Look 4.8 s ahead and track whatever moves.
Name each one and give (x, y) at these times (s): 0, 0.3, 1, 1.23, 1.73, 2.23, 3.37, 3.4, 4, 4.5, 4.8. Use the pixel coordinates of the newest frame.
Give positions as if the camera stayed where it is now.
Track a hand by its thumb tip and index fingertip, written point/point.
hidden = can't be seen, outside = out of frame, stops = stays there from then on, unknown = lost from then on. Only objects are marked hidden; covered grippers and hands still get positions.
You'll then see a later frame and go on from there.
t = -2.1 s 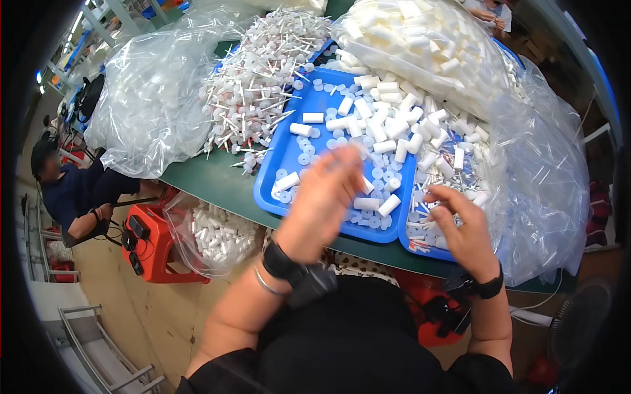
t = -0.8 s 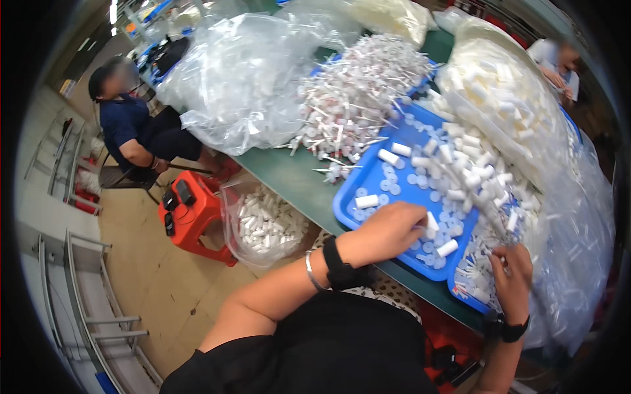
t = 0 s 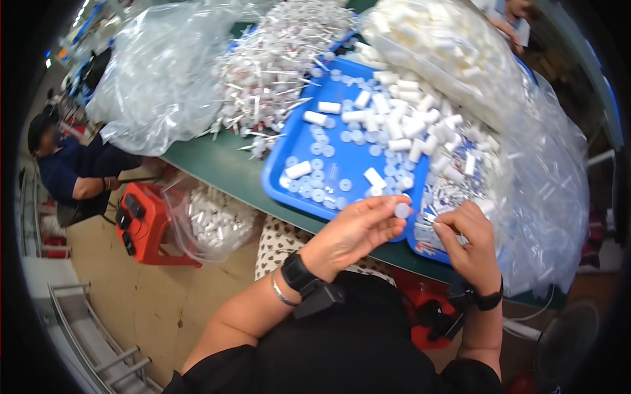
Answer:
translucent round plastic cap: (402, 210) (404, 211) (414, 220) (416, 217) (396, 199) (396, 200) (411, 212) (412, 212) hidden hidden hidden
thin white applicator stick: (431, 219) (432, 223) (423, 222) (423, 218) (416, 214) (415, 214) (421, 216) (421, 217) hidden hidden hidden
left hand: (391, 200)/(406, 201) (393, 201)/(407, 203) (407, 213)/(418, 213) (411, 213)/(422, 212) (389, 193)/(400, 195) (392, 194)/(402, 194) (405, 208)/(414, 203) (407, 210)/(416, 205) (313, 83)/(324, 82) (356, 207)/(364, 196) (373, 202)/(376, 191)
right hand: (440, 227)/(444, 226) (439, 232)/(444, 233) (430, 231)/(435, 230) (428, 227)/(432, 226) (447, 218)/(447, 214) (440, 218)/(441, 216) (431, 218)/(424, 224) (431, 216)/(421, 225) (475, 213)/(476, 206) (458, 204)/(460, 204) (465, 210)/(467, 205)

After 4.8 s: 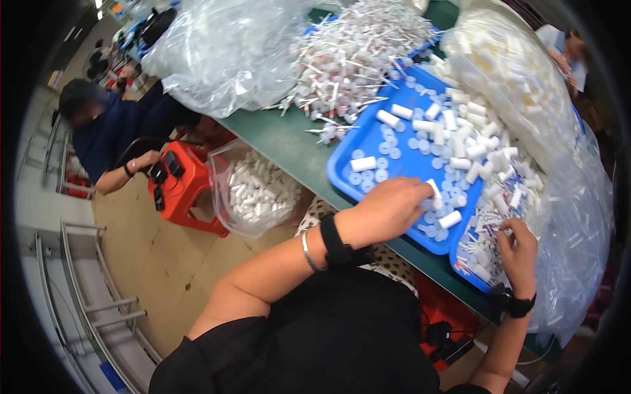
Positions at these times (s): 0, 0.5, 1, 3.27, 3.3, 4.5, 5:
thin white applicator stick: hidden (481, 233) (471, 235) (468, 235) (469, 236) (466, 230) (466, 230)
left hand: (424, 210)/(428, 200) (448, 209)/(454, 210) (446, 208)/(451, 211) (454, 204)/(459, 212) (456, 203)/(460, 213) (449, 207)/(455, 210) (448, 207)/(453, 208)
right hand: (502, 235)/(505, 231) (489, 239)/(491, 235) (480, 246)/(483, 244) (488, 234)/(486, 229) (488, 235)/(487, 230) (479, 248)/(483, 244) (479, 247)/(485, 242)

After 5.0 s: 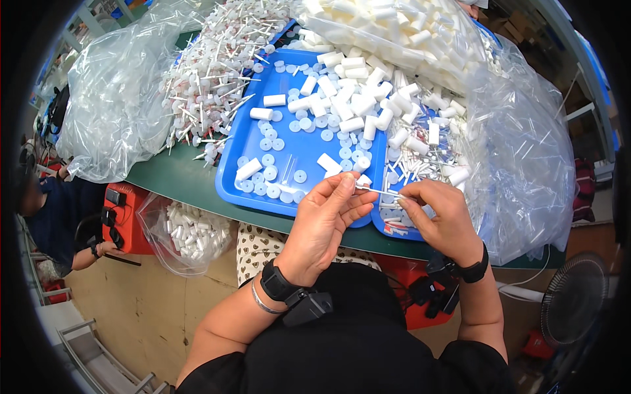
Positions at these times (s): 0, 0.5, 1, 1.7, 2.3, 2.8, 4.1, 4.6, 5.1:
translucent round plastic cap: (354, 184) (375, 196) hidden hidden hidden hidden hidden hidden hidden
translucent round plastic cap: (300, 176) (300, 176) (300, 176) hidden hidden (370, 185) (373, 187) (349, 179) (357, 177)
thin white applicator stick: hidden hidden hidden hidden hidden (392, 191) (385, 192) (375, 189) (382, 184)
left hand: (347, 178)/(358, 175) (365, 192)/(376, 186) (236, 72)/(266, 72) (309, 196)/(317, 178) (310, 174)/(310, 165) (359, 177)/(374, 176) (364, 186)/(376, 184) (339, 175)/(354, 174) (346, 171)/(358, 169)
right hand: (404, 204)/(408, 196) (392, 204)/(389, 200) (422, 191)/(422, 170) (441, 186)/(436, 183) (429, 174)/(428, 166) (404, 192)/(404, 183) (403, 199)/(403, 190) (410, 169)/(406, 165) (410, 195)/(411, 189)

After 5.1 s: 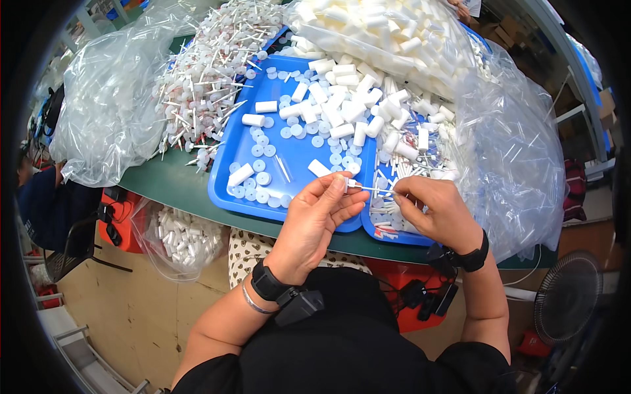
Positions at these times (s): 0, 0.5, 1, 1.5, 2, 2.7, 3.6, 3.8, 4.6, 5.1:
translucent round plastic cap: (348, 182) (365, 196) hidden hidden hidden hidden hidden hidden hidden hidden
thin white applicator stick: hidden hidden hidden hidden (398, 181) (374, 195) (382, 197) (377, 202) stops
left hand: (337, 177)/(349, 175) (360, 196)/(369, 186) (219, 85)/(237, 87) (322, 208)/(320, 189) (323, 207)/(321, 180) (331, 183)/(350, 184) (333, 183)/(351, 186) (333, 182)/(353, 185) (331, 183)/(354, 187) (341, 190)/(355, 190)
right hand: (400, 200)/(401, 194) (386, 197)/(379, 207) (426, 173)/(424, 163) (413, 175)/(416, 174) (407, 188)/(410, 182) (386, 202)/(388, 198) (397, 207)/(393, 198) (392, 212)/(389, 202) (386, 208)/(390, 203) (385, 207)/(388, 204)

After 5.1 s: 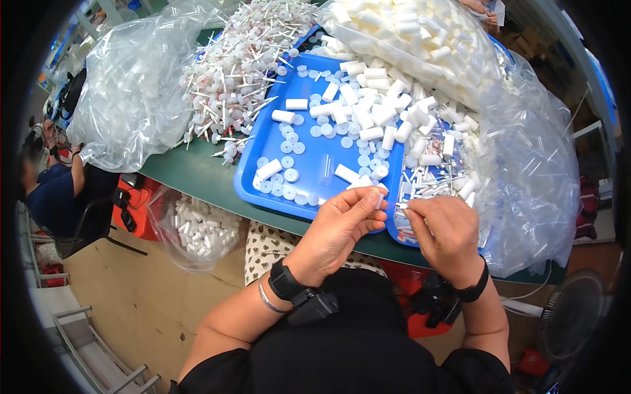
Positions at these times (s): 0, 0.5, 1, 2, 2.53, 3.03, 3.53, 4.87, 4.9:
translucent round plastic cap: (379, 199) (384, 196) (389, 207) (370, 196) (367, 184) (386, 198) hidden hidden hidden
thin white applicator stick: (402, 206) (403, 208) (398, 209) (388, 214) (390, 199) (397, 205) hidden hidden hidden
left hand: (371, 192)/(383, 193) (378, 196)/(388, 194) (380, 201)/(396, 212) (359, 185)/(376, 182) (355, 177)/(368, 171) (377, 196)/(387, 187) (351, 163)/(365, 159) (329, 199)/(335, 184) (330, 199)/(335, 183)
right hand: (412, 212)/(416, 209) (409, 217)/(414, 216) (400, 216)/(404, 215) (428, 191)/(428, 185) (414, 216)/(414, 209) (406, 214)/(401, 209) (403, 222)/(405, 199) (477, 237)/(478, 230) (474, 234)/(476, 228)

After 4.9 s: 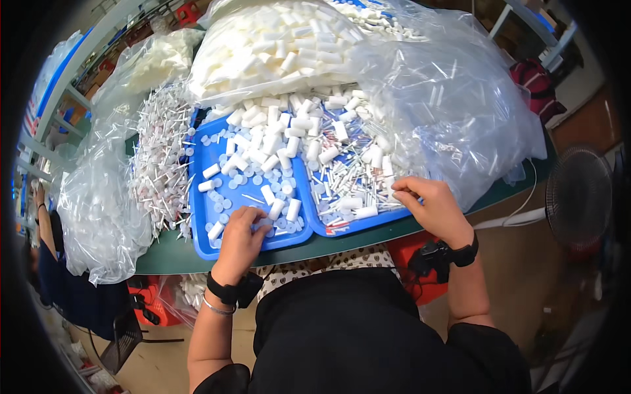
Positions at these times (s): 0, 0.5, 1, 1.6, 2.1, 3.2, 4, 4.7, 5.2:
translucent round plastic cap: hidden (283, 207) (322, 197) (317, 197) (317, 197) (316, 199) (279, 189) (288, 188) (299, 193)
thin white applicator stick: hidden hidden (360, 180) (354, 180) (347, 190) (319, 198) (297, 190) (307, 187) (305, 194)
left hand: (267, 229)/(264, 215) (278, 209)/(284, 200) (308, 192)/(325, 188) (305, 192)/(321, 190) (305, 192)/(321, 190) (305, 199)/(321, 196) (268, 188)/(282, 183) (276, 187)/(288, 183) (288, 192)/(301, 186)
right hand: (397, 194)/(397, 186) (382, 184)/(381, 183) (347, 189)/(341, 183) (341, 190)/(336, 185) (334, 197)/(332, 189) (325, 204)/(323, 198) (325, 184)/(329, 181) (329, 191)/(325, 183) (310, 196)/(310, 199)

